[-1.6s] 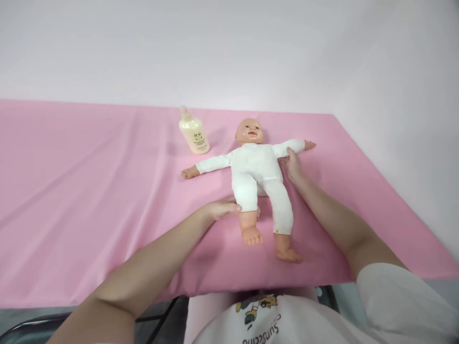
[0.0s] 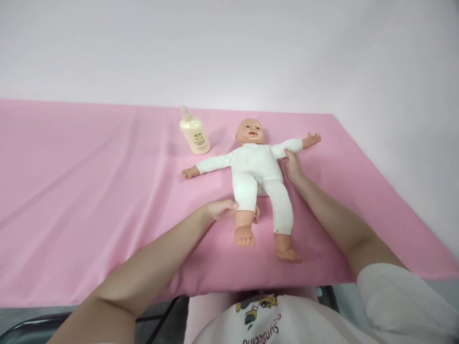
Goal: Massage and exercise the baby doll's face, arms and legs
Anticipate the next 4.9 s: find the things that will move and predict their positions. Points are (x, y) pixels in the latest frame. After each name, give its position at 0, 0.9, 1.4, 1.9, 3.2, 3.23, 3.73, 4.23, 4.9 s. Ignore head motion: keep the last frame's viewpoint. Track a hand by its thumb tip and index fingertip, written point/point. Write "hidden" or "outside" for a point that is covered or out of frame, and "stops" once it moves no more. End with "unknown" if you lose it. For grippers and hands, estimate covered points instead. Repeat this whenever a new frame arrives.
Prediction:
right hand: (283, 148)/(282, 148) (287, 146)/(283, 149) (267, 162)/(267, 153) (268, 163)/(263, 155) (285, 147)/(283, 146) stops

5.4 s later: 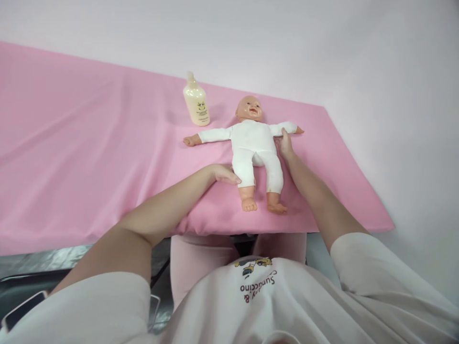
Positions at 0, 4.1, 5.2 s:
left hand: (239, 185)/(251, 181) (232, 191)/(246, 191) (233, 178)/(244, 188)

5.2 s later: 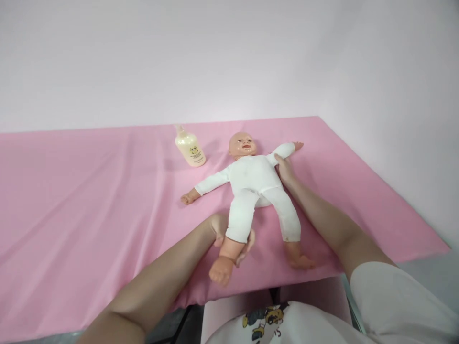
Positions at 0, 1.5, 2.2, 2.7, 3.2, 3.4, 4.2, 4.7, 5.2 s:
left hand: (233, 235)/(250, 237) (230, 191)/(244, 203) (230, 256)/(241, 235) (225, 191)/(240, 205) (232, 240)/(251, 240) (248, 209)/(257, 226) (208, 173)/(223, 177) (188, 164)/(196, 166) (248, 178)/(244, 170)
right hand: (274, 154)/(272, 154) (260, 168)/(257, 165) (273, 158)/(272, 156) (265, 163)/(263, 159) (271, 160)/(272, 154) (275, 157)/(276, 154) (283, 197)/(281, 196) (284, 247)/(280, 242) (260, 188)/(259, 197)

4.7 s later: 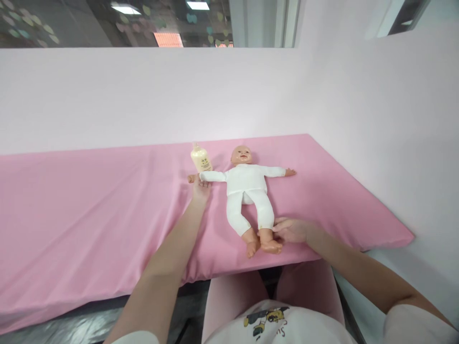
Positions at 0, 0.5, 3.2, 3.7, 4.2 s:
left hand: (200, 172)/(205, 173) (246, 182)/(243, 176) (232, 180)/(236, 171) (228, 175)/(225, 168) (233, 176)/(234, 170)
right hand: (271, 231)/(269, 230) (254, 188)/(254, 195) (268, 184)/(261, 194) (284, 225)/(270, 232) (284, 191)/(272, 201)

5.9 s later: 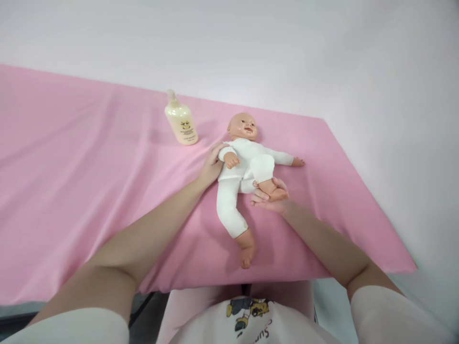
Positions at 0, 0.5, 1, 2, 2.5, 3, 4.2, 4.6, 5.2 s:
left hand: (225, 157)/(227, 146) (216, 147)/(215, 143) (221, 157)/(227, 148) (219, 149)/(221, 146) (227, 158)/(230, 147) (221, 152)/(225, 146) unknown
right hand: (268, 175)/(256, 186) (268, 232)/(254, 238) (292, 210)/(268, 214) (284, 240)/(257, 241) (270, 170)/(259, 180) (273, 197)/(255, 204) (268, 173)/(256, 186) (272, 232)/(252, 236) (262, 178)/(252, 185)

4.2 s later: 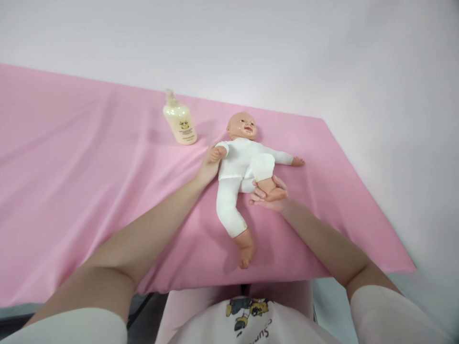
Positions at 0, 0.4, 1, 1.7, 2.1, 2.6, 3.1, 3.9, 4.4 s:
right hand: (267, 173)/(255, 186) (271, 232)/(251, 236) (261, 177)/(251, 185) (276, 233)/(249, 230) (288, 204)/(263, 211) (263, 190)/(247, 193) (277, 234)/(253, 227) (279, 201)/(256, 207) (283, 220)/(262, 225)

